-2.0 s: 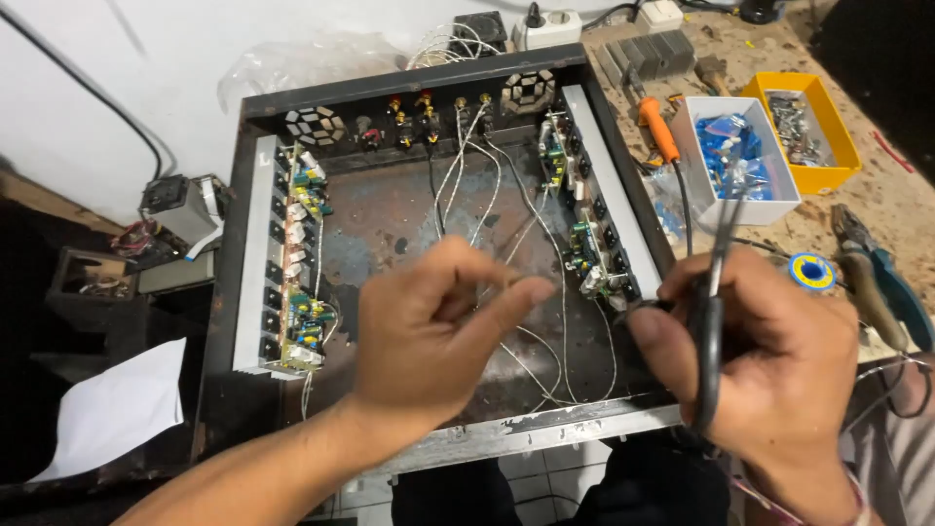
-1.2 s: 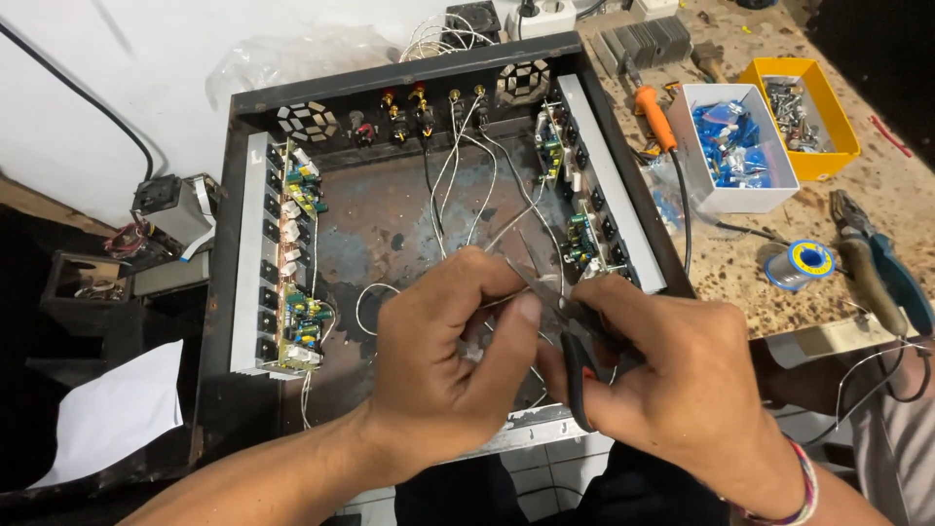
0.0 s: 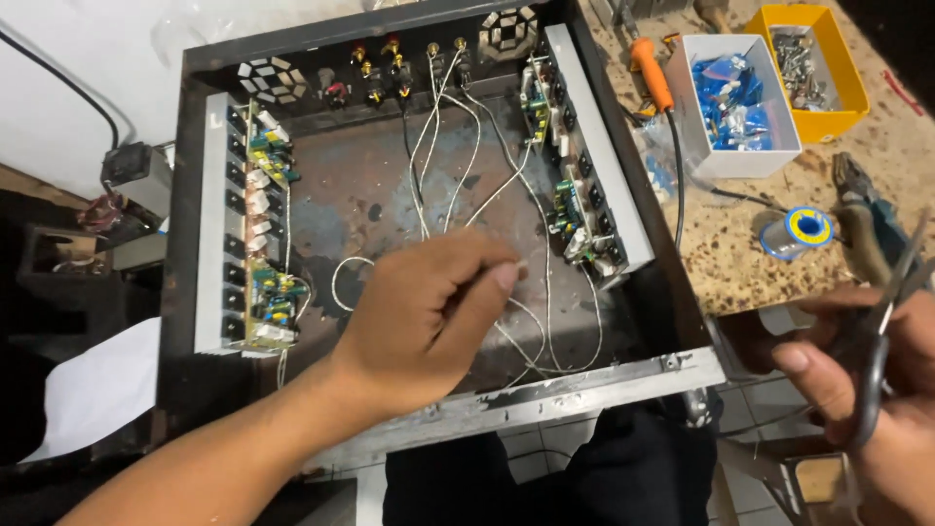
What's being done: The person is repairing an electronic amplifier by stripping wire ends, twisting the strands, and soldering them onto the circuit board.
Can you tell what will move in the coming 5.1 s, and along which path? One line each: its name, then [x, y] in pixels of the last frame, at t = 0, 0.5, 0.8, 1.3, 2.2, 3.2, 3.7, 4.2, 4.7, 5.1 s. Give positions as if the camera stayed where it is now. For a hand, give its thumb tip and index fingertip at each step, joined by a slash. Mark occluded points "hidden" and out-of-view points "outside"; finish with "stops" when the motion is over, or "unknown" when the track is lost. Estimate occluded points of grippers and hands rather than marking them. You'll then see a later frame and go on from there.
scissors with black and red handles: [879, 333] [887, 418] [887, 406] [857, 378] [890, 376] [692, 326] [671, 325] [682, 327] [682, 332] [667, 328]
long white shielded wire: [470, 225] [473, 147] [557, 216] stops
short white shielded wire: [599, 339] [599, 339] [599, 339] [587, 309] [504, 196] [594, 270] [598, 276] [607, 290] [642, 287] [623, 279]
left hand: [510, 277]/[524, 298] [489, 304]/[459, 320] [566, 335]/[572, 324] [582, 354]/[551, 353] [477, 154]/[487, 180] [674, 264]/[669, 274] [673, 270]/[650, 293] [678, 290]/[673, 304] [682, 294]/[660, 319] [663, 285]/[672, 320]
right hand: [784, 356]/[815, 307] [812, 393]/[827, 365] [827, 389]/[838, 364] [801, 382]/[807, 352] [790, 382]/[811, 334] [640, 367]/[683, 300] [671, 346]/[682, 302] [659, 343]/[685, 312] [647, 342]/[680, 312] [649, 349]/[679, 313]

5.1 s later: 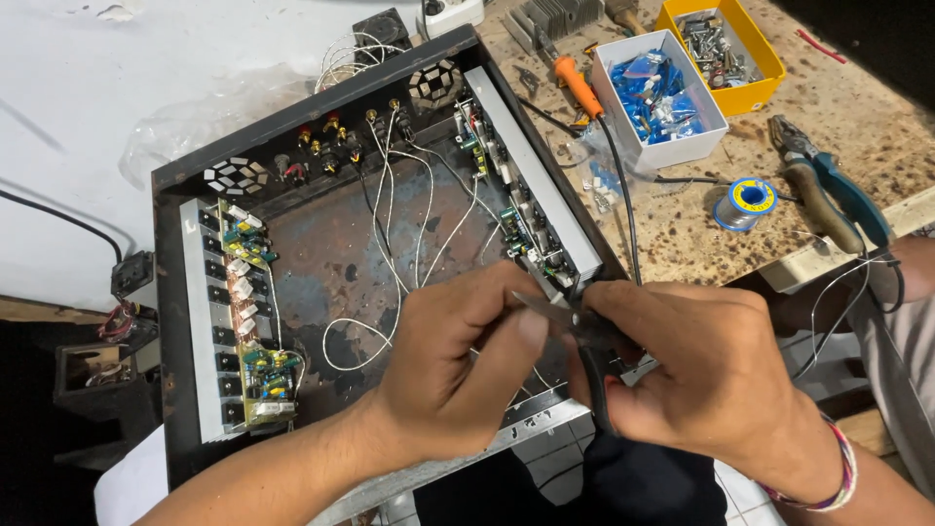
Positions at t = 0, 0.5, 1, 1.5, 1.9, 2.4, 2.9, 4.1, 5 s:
scissors with black and red handles: [587, 336] [645, 325] [600, 338] [590, 331] [599, 343] [670, 302] [578, 334] [562, 322] [663, 258]
short white shielded wire: [526, 304] [525, 347] [549, 271] [570, 285] [539, 306] [528, 257] [527, 277] [532, 372] [473, 350]
left hand: [532, 311]/[560, 335] [566, 295]/[557, 310] [532, 277]/[549, 274] [546, 286]/[553, 294] [587, 312]/[548, 326] [547, 269]/[515, 293] [521, 287]/[530, 291] [599, 362]/[543, 340] [521, 312]/[543, 317]
right hand: [577, 358]/[593, 321] [595, 303]/[624, 293] [561, 367]/[589, 306] [553, 348]/[587, 316] [575, 335]/[593, 331] [605, 318]/[635, 292] [531, 369]/[571, 318] [587, 367]/[559, 295] [697, 237]/[691, 227]

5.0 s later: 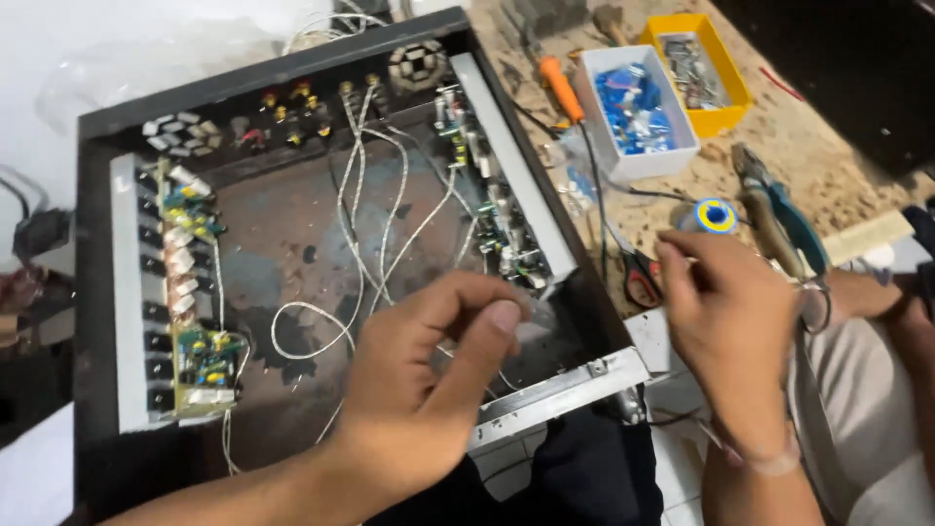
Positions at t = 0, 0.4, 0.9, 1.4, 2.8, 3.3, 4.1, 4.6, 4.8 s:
short white shielded wire: [450, 348] [531, 333] [538, 354] [540, 363] [561, 391] [563, 404] [563, 385] [559, 381] [557, 375]
left hand: [505, 311]/[525, 318] [512, 348]/[518, 366] [507, 372]/[529, 365] [505, 385]/[520, 370] [524, 391]/[548, 367] [513, 394]/[547, 394] [508, 380]/[549, 365] [513, 374]/[548, 374] [529, 383]/[537, 368]
right hand: [668, 250]/[663, 239] [555, 362]/[569, 326] [555, 370]/[581, 332] [562, 382]/[588, 357] [568, 402]/[574, 365] [587, 404]/[583, 384] [564, 404]/[572, 355] [571, 375]/[580, 363] [567, 367]/[580, 362]

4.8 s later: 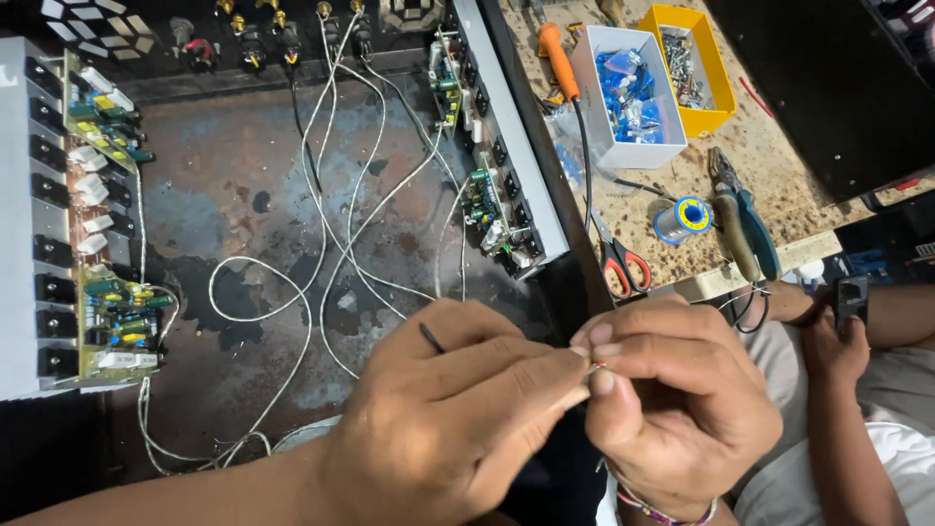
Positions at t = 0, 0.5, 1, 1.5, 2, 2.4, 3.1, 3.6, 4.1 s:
short white shielded wire: [592, 371] [583, 362] [570, 350] [573, 355] [570, 354] [554, 392] [542, 429] [552, 415] [569, 395]
left hand: [569, 379]/[583, 363] [562, 378]/[591, 344] [549, 359]/[562, 323] [556, 356]/[570, 349] [549, 364]/[561, 346] [548, 375]/[547, 367] [563, 411]/[526, 386] [557, 403]/[535, 402] [542, 394]/[551, 400]
right hand: [598, 362]/[606, 356] [585, 360]/[591, 349] [582, 357]/[588, 330] [580, 362]/[595, 343] [582, 361]/[601, 344] [597, 376]/[597, 355] [596, 420]/[571, 399] [578, 416]/[588, 388] [578, 400]/[581, 378]

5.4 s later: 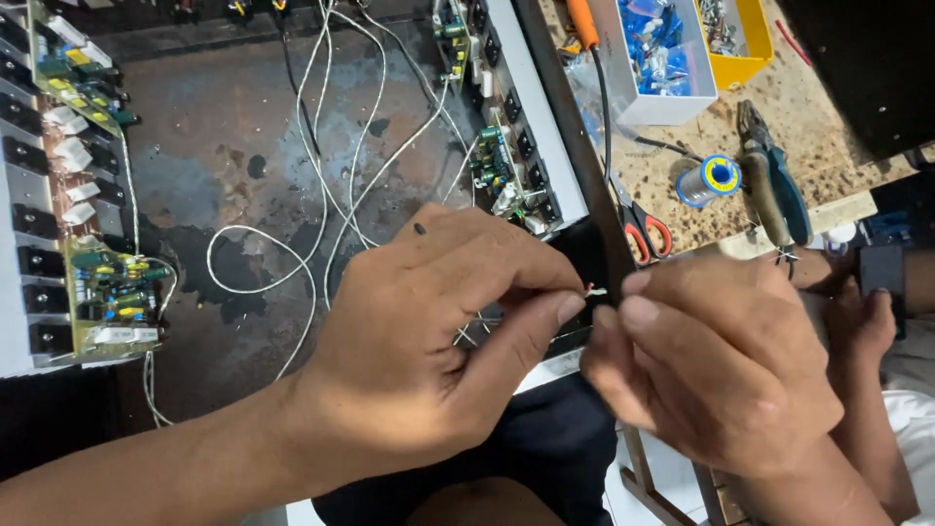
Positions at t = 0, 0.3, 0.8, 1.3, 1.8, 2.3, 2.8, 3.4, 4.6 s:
scissors with black and red handles: [637, 224] [637, 224] [637, 224] [637, 224] [637, 224] [637, 224] [637, 224] [637, 224] [630, 323]
short white shielded wire: [589, 292] [592, 315] [585, 291] [584, 304] [573, 299] [584, 303] [575, 287] [537, 252] [488, 256]
left hand: [570, 294]/[571, 303] [563, 315]/[575, 325] [553, 275]/[553, 292] [550, 293]/[555, 300] [552, 296]/[555, 304] [529, 303]/[551, 305] [541, 282]/[542, 292] [521, 258]/[528, 247] [516, 258]/[532, 257]
right hand: [603, 315]/[635, 314] [585, 336]/[616, 307] [615, 280]/[600, 277] [584, 319]/[600, 320] [609, 289]/[659, 300] [597, 289]/[611, 304] [588, 287]/[633, 283] [594, 447]/[589, 450] [574, 402]/[630, 281]

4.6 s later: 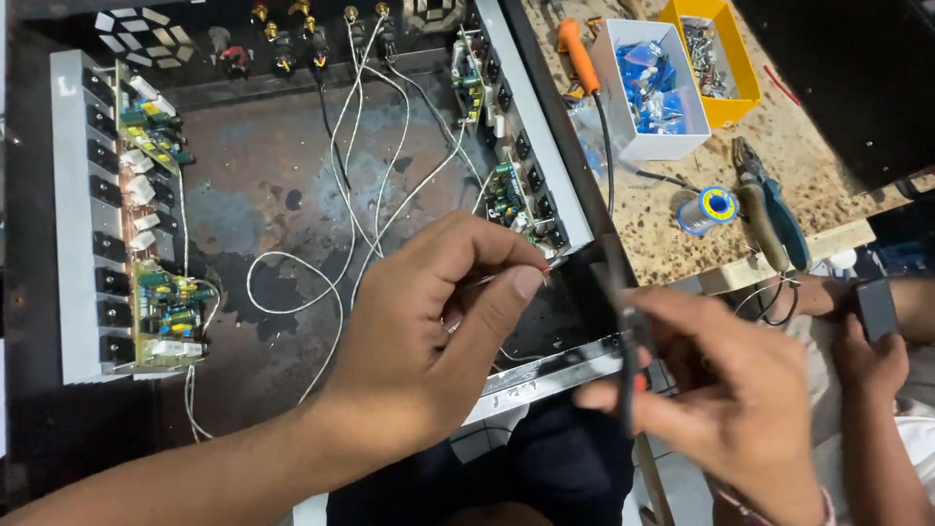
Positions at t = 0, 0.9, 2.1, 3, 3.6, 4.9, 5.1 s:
scissors with black and red handles: [628, 333] [637, 309] [560, 315] [769, 239] [650, 223] [600, 240] [600, 240]
short white shielded wire: [504, 273] [553, 241] [527, 252] [514, 248] [529, 271] [575, 332] [565, 314]
left hand: [528, 274]/[541, 274] [560, 243]/[571, 253] [496, 247]/[521, 280] [483, 248]/[514, 277] [501, 277]/[535, 279] [550, 320]/[551, 338] [546, 320]/[538, 328]
right hand: [582, 411]/[630, 300] [594, 338]/[641, 270] [505, 371]/[558, 267] [719, 298]/[720, 233] [659, 245]/[662, 234] [582, 343]/[598, 320] [578, 327]/[594, 305]

